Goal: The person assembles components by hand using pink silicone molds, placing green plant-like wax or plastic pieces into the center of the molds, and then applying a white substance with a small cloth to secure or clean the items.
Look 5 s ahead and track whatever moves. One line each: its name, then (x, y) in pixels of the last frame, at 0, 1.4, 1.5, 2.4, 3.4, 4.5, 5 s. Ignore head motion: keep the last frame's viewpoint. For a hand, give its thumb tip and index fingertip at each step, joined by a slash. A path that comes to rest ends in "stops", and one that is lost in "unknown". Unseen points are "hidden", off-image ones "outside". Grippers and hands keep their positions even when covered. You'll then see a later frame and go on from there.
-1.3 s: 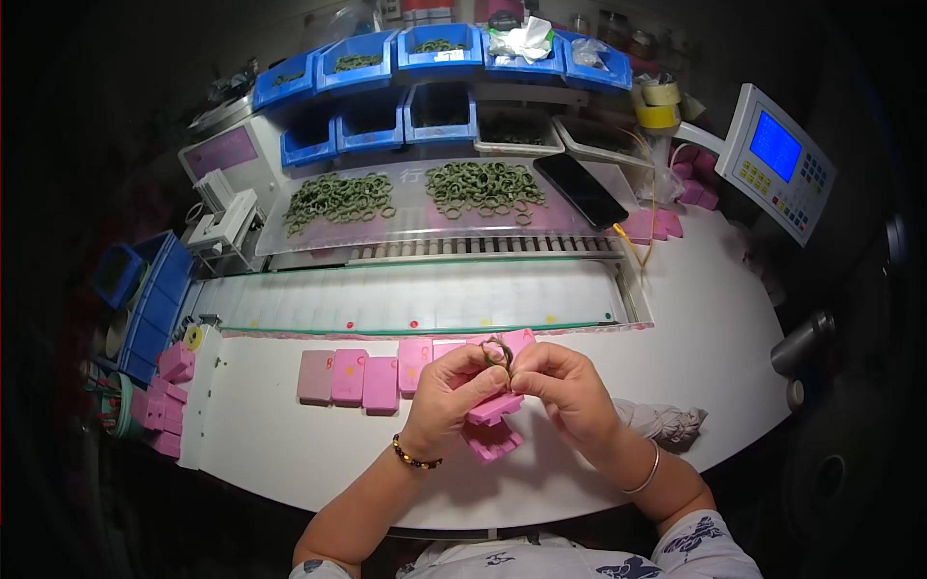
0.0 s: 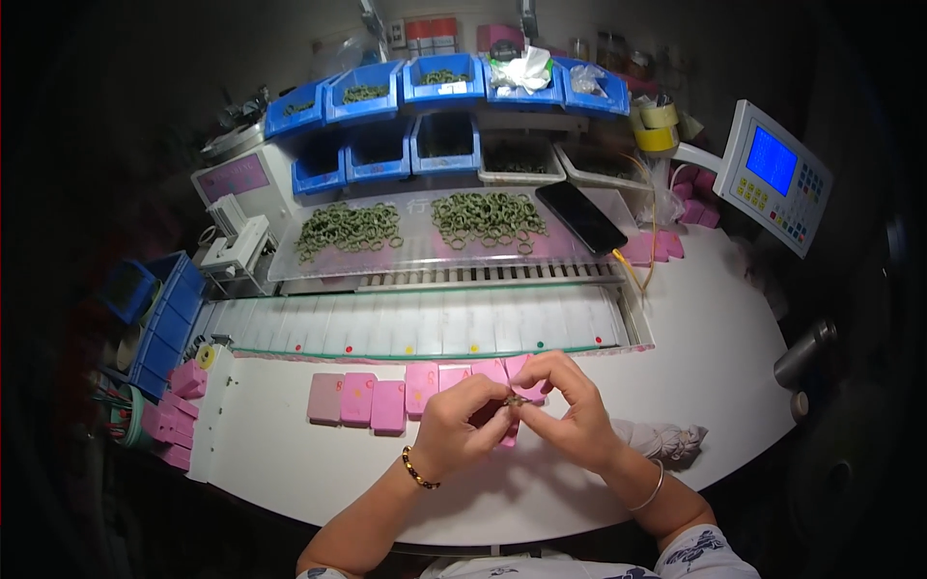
pink silicone mold: (500, 424) (479, 472) (467, 474) (490, 482) (495, 482) (527, 463) (518, 452)
tied white cloth pouch: (655, 441) (655, 441) (655, 441) (567, 458) (637, 429) stops
left hand: (514, 412)/(512, 401) (437, 366)/(506, 390) (435, 367)/(502, 390) (458, 392)/(500, 383) (463, 416)/(519, 433) (517, 468)/(513, 430) (497, 443)/(513, 421)
right hand: (516, 415)/(513, 390) (497, 482)/(470, 465) (507, 492)/(480, 475) (553, 469)/(505, 444) (511, 483)/(516, 436) (539, 461)/(536, 432) (539, 444)/(530, 421)

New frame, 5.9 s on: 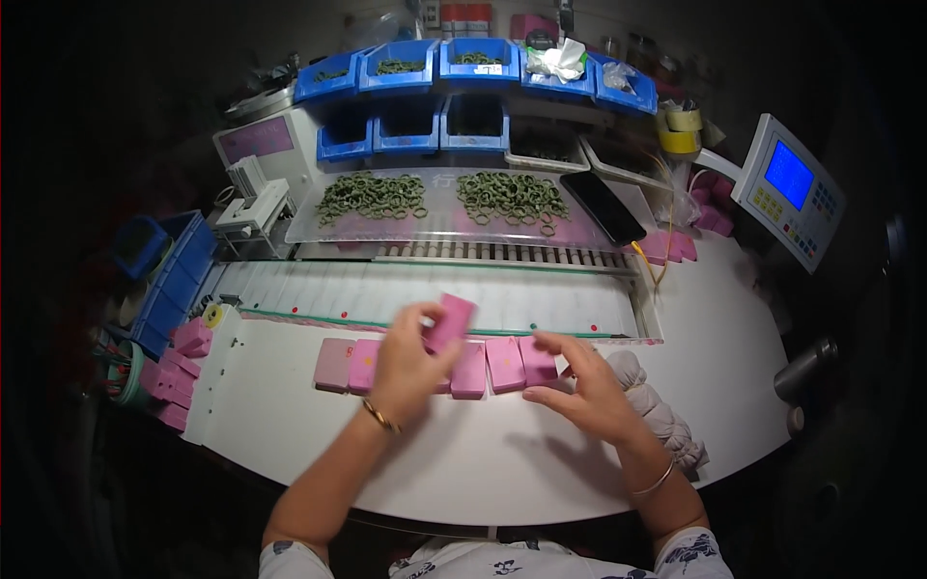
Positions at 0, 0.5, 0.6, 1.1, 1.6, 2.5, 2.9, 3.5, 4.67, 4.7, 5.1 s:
pink silicone mold: (449, 323) (376, 278) (284, 224) stops
pink silicone mold: (537, 360) (542, 366) (552, 354) (534, 366) (539, 352) (505, 395) (482, 376) (517, 416) (531, 365) (528, 367) (512, 385)
green wax ring: hidden hidden hidden hidden (520, 350) (498, 399) (542, 371) (531, 355) hidden hidden hidden
left hand: (455, 342)/(438, 313) (394, 277)/(376, 258) (452, 297)/(438, 279) (545, 396)/(544, 318) (533, 365)/(521, 317) (492, 342)/(497, 360) (454, 316)/(481, 340) (530, 370)/(537, 366) (518, 314)/(540, 327) (511, 316)/(535, 330) (481, 328)/(528, 340)
right hand: (530, 396)/(540, 337) (537, 391)/(534, 328) (543, 383)/(546, 317) (523, 402)/(535, 338) (548, 369)/(560, 320) (519, 400)/(521, 387) (556, 384)/(574, 370) (542, 387)/(549, 377) (527, 400)/(531, 375) (522, 404)/(523, 383) (531, 421)/(523, 405)

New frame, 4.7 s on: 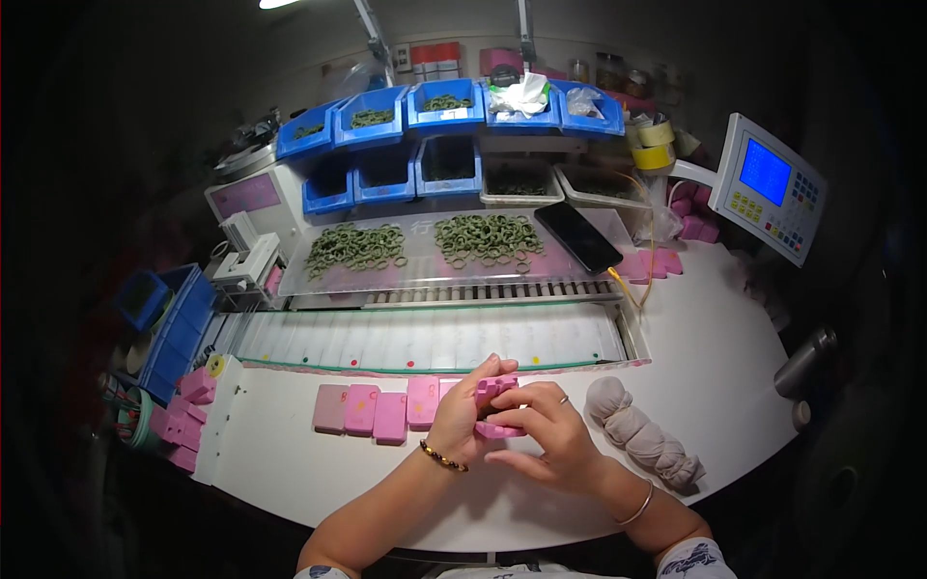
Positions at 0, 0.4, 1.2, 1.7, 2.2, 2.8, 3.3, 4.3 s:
pink silicone mold: (498, 405) (440, 450) (486, 448) (458, 442) (403, 404) (450, 440) (400, 370) (246, 329)
pink silicone mold: hidden hidden (480, 397) (480, 397) (480, 397) (480, 397) (480, 397) (498, 382)
tied white cloth pouch: (642, 431) (642, 431) (615, 405) (558, 431) (618, 429) stops
left hand: (489, 356)/(514, 366) (457, 370)/(506, 377) (464, 387)/(516, 399) (432, 396)/(480, 390) (377, 374)/(428, 381) (475, 425)/(484, 408) (425, 376)/(409, 352) (524, 413)/(506, 344)
right hand: (502, 439)/(498, 420) (511, 454)/(499, 440) (611, 417)/(598, 369) (556, 459)/(517, 416) (602, 432)/(575, 397) (496, 437)/(500, 414) (484, 413)/(494, 346) (501, 430)/(508, 350)

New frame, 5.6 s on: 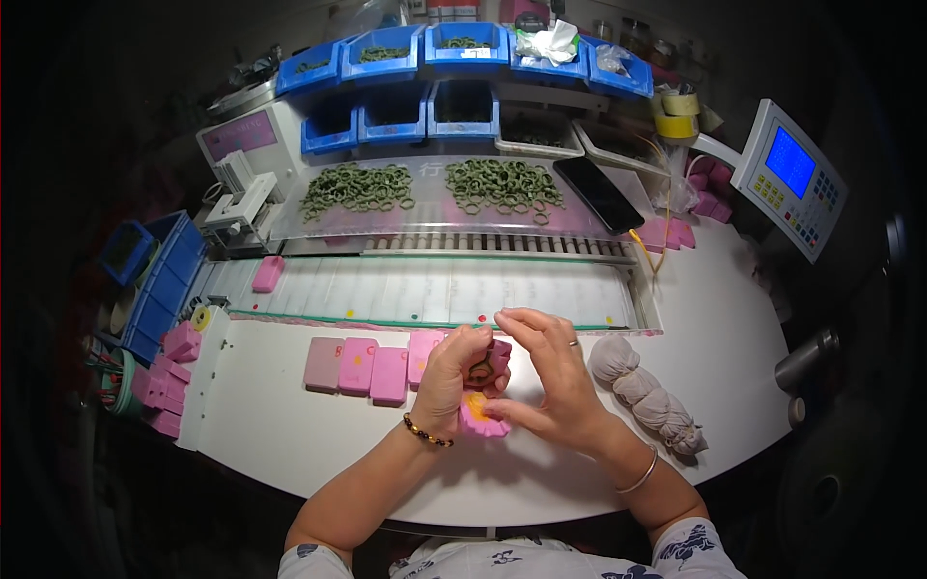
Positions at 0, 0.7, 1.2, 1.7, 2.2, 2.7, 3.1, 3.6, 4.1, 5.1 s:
pink silicone mold: (485, 388) (464, 373) (496, 409) (459, 417) (547, 289) (499, 411) (518, 454) (491, 409) (498, 400) (357, 279)
tied white cloth pouch: (646, 395) (646, 395) (646, 395) (646, 395) (652, 388) (650, 377) (606, 453) (614, 430) (663, 405) (663, 405)
green wax ring: (481, 371) (518, 351) (511, 345) (509, 389) hidden hidden hidden hidden hidden hidden
left hand: (483, 328)/(488, 349) (444, 304)/(467, 340) (511, 358)/(516, 358) (501, 406)/(496, 406) (545, 223)/(559, 251) (475, 339)/(516, 350) (495, 367)/(522, 357) (453, 347)/(474, 342) (485, 365)/(497, 363) (372, 288)/(350, 281)
right hand: (492, 405)/(502, 320) (529, 364)/(544, 353) (521, 377)/(533, 374) (572, 393)/(571, 363) (611, 412)/(616, 368) (633, 378)/(620, 326) (571, 451)/(537, 413) (589, 441)/(557, 400) (566, 399)/(569, 343) (472, 396)/(469, 312)

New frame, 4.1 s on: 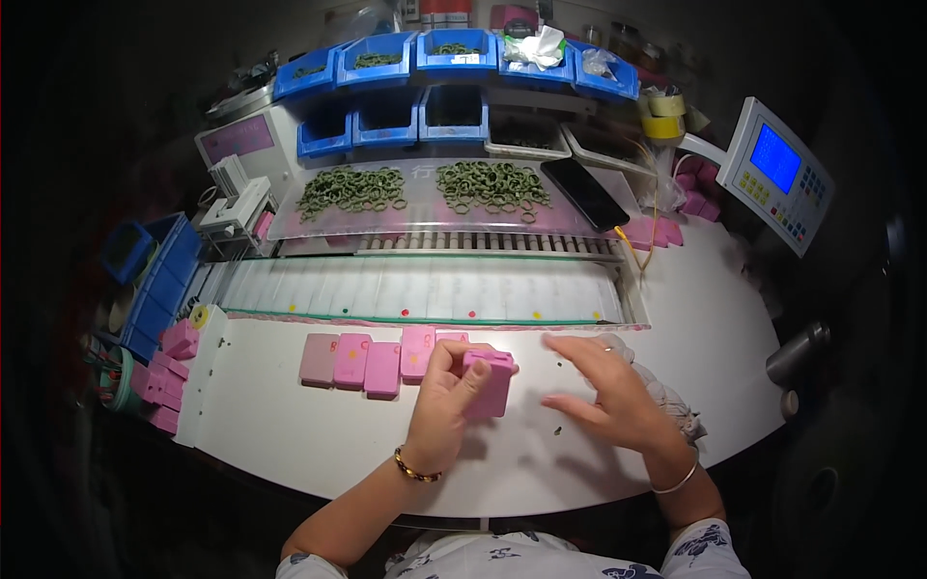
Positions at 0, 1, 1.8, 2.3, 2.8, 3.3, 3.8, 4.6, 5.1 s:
pink silicone mold: (487, 384) (351, 279) (228, 274) stops
pink silicone mold: (452, 337) (452, 337) (514, 336) (514, 329) (472, 353) (478, 386) (470, 397) (461, 390) (531, 244)
tied white cloth pouch: (656, 391) (656, 391) (656, 391) (656, 391) (656, 391) (656, 391) (656, 391) (656, 391) (639, 379)
green wax ring: hidden hidden hidden (490, 342) (467, 349) (474, 385) (524, 335) (490, 336) hidden
left hand: (476, 357)/(488, 356) (368, 288)/(347, 281) (530, 368)/(514, 298) (509, 369)/(497, 300) (460, 318)/(468, 313) (473, 338)/(472, 362) (476, 325)/(502, 353) (487, 354)/(485, 351) (534, 186)/(543, 212)
right hand: (555, 391)/(557, 336) (465, 391)/(462, 309) (499, 393)/(512, 316) (549, 334)/(540, 294) (481, 403)/(484, 383) (488, 385)/(493, 359) (534, 360)/(542, 361) (541, 369)/(536, 357) (611, 389)/(613, 358)

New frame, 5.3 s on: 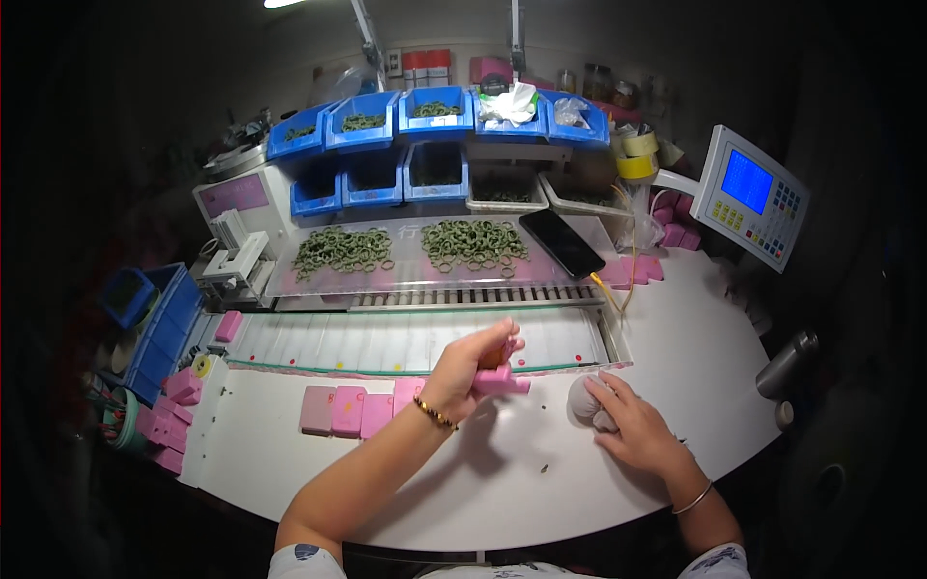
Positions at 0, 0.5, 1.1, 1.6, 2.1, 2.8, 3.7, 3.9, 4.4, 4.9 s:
pink silicone mold: (498, 369) (477, 437) (450, 452) (458, 461) (455, 460) (461, 441) (346, 323) stops
pink silicone mold: (407, 394) (407, 394) (407, 394) (407, 394) (407, 394) (407, 394) (407, 407) (433, 399) (492, 398) (493, 418)
tied white cloth pouch: (611, 414) (555, 417) (556, 459) (619, 424) stops
left hand: (501, 319)/(517, 334) (453, 382)/(492, 385) (445, 404)/(453, 395) (435, 397)/(460, 416) (441, 415)/(469, 433) (481, 454)/(467, 429) (362, 330)/(343, 324) (381, 328)/(364, 319) (494, 394)/(510, 375) (511, 450)/(509, 368)
right hand: (599, 436)/(593, 388) (554, 434)/(523, 403) (544, 478)/(503, 455) (521, 433)/(521, 403) (520, 430)/(531, 431) (488, 457)/(486, 436) (418, 434)/(408, 371) (446, 430)/(440, 362) (498, 433)/(510, 347) (489, 447)/(490, 401)

